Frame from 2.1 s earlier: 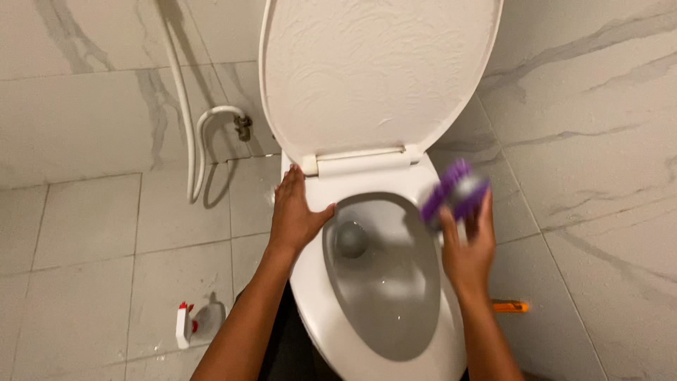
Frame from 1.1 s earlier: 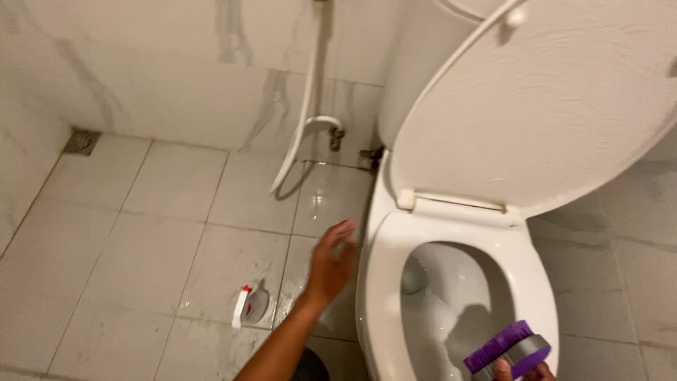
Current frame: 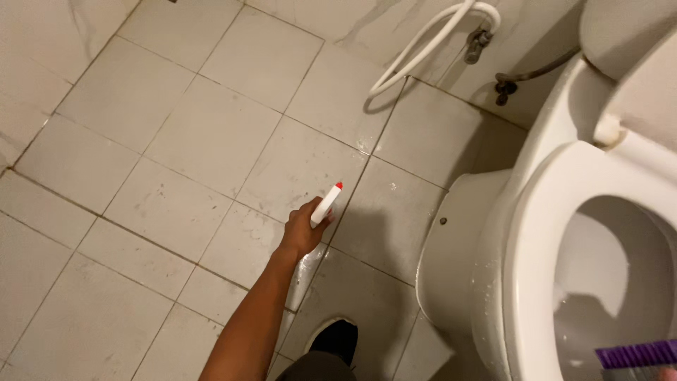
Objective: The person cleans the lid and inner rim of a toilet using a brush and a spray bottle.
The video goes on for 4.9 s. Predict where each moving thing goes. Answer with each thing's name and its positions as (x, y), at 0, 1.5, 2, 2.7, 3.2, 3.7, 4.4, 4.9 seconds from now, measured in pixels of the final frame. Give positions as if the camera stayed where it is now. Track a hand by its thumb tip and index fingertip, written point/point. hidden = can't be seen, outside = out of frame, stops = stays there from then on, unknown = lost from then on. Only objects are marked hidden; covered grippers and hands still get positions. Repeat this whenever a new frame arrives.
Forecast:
purple scrub brush: hidden outside outside outside outside (663, 374) (604, 348) (544, 252)
spray bottle with white head and red nozzle: (323, 210) (591, 284) (524, 369) outside (443, 293) (394, 232) stops
left hand: (337, 217)/(329, 201) (596, 280)/(572, 254) (552, 354)/(523, 333) outside/(513, 375) (469, 309)/(465, 252) (404, 241)/(403, 215) (391, 230)/(382, 204) (559, 371)/(528, 298)

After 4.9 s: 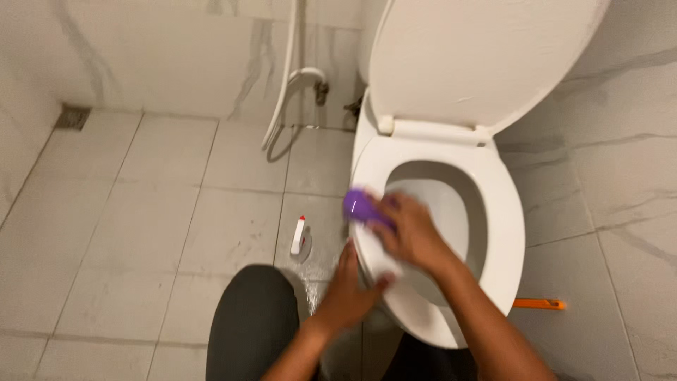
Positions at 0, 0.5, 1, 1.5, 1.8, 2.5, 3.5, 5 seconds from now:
purple scrub brush: (367, 210) (370, 235) (379, 202) (404, 162) (389, 158) (476, 158) (413, 148) (379, 171)
left hand: (390, 276)/(368, 242) (406, 279)/(362, 237) (403, 256)/(359, 221) (398, 253)/(348, 220) (397, 253)/(348, 219) (394, 254)/(350, 212) (397, 252)/(350, 209) (399, 251)/(351, 210)
right hand: (373, 225)/(370, 194) (371, 245)/(364, 211) (379, 217)/(377, 185) (397, 177)/(399, 146) (386, 173)/(385, 143) (465, 171)/(465, 142) (410, 162)/(406, 130) (377, 181)/(384, 151)

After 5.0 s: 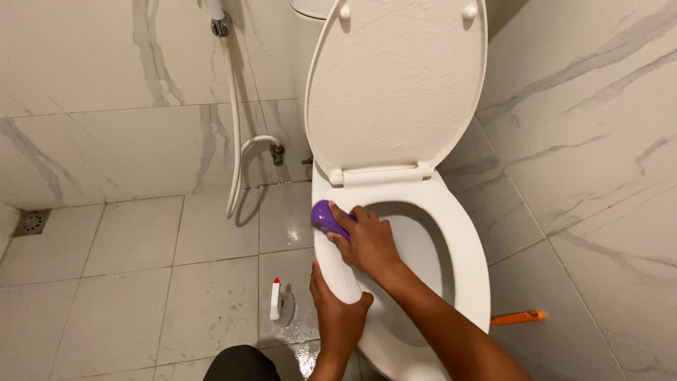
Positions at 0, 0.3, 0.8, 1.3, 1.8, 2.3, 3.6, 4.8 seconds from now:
purple scrub brush: (333, 220) (333, 194) (322, 211) (334, 236) (347, 247) (356, 263) (362, 294) (417, 349)
left hand: (367, 295)/(314, 262) (364, 295)/(314, 260) (364, 295)/(314, 261) (326, 293)/(316, 271) (302, 304)/(321, 285) (284, 298)/(321, 287) (298, 297)/(321, 284) (370, 302)/(320, 255)
right hand: (333, 230)/(334, 200) (327, 211)/(332, 183) (321, 220)/(321, 191) (333, 248)/(333, 216) (342, 260)/(346, 226) (349, 278)/(359, 248) (356, 314)/(367, 279) (413, 374)/(416, 334)

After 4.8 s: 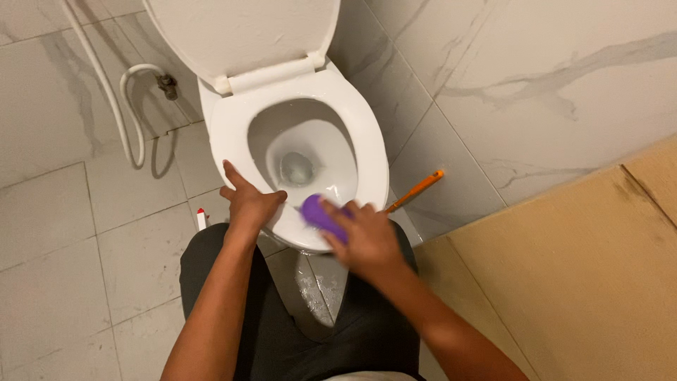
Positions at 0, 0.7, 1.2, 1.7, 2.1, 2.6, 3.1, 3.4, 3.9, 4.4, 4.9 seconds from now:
purple scrub brush: (326, 217) (368, 200) (348, 207) (287, 214) (273, 192) (254, 200) (247, 195) (241, 173) (233, 182) (240, 149) (228, 126)
left hand: (285, 197)/(225, 168) (284, 198)/(227, 169) (231, 206)/(232, 193) (252, 218)/(244, 205) (253, 220)/(245, 206) (255, 221)/(252, 209) (245, 209)/(248, 203) (237, 205)/(237, 196) (234, 203)/(239, 192) (234, 199)/(233, 190) (234, 200)/(232, 190)
right hand: (326, 238)/(323, 205) (357, 221)/(357, 195) (342, 227)/(343, 195) (285, 229)/(285, 197) (272, 210)/(278, 178) (255, 214)/(255, 176) (246, 207)/(246, 169) (243, 185)/(240, 147) (235, 193)/(225, 157) (238, 167)/(234, 134) (225, 147)/(222, 112)

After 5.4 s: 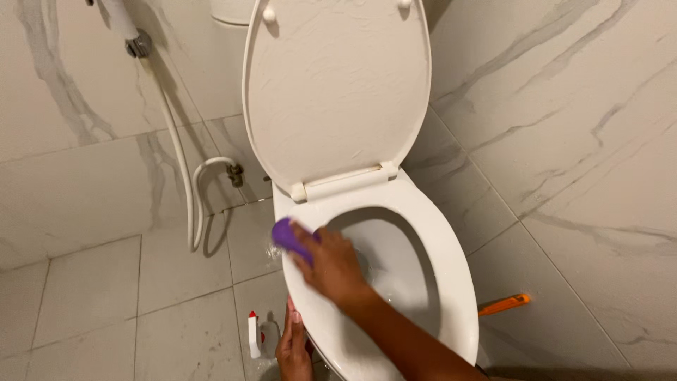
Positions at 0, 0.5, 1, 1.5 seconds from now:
purple scrub brush: (295, 241) (290, 255) (292, 244) (307, 256)
right hand: (294, 258)/(292, 221) (288, 269)/(283, 232) (290, 258)/(288, 223) (302, 272)/(301, 234)

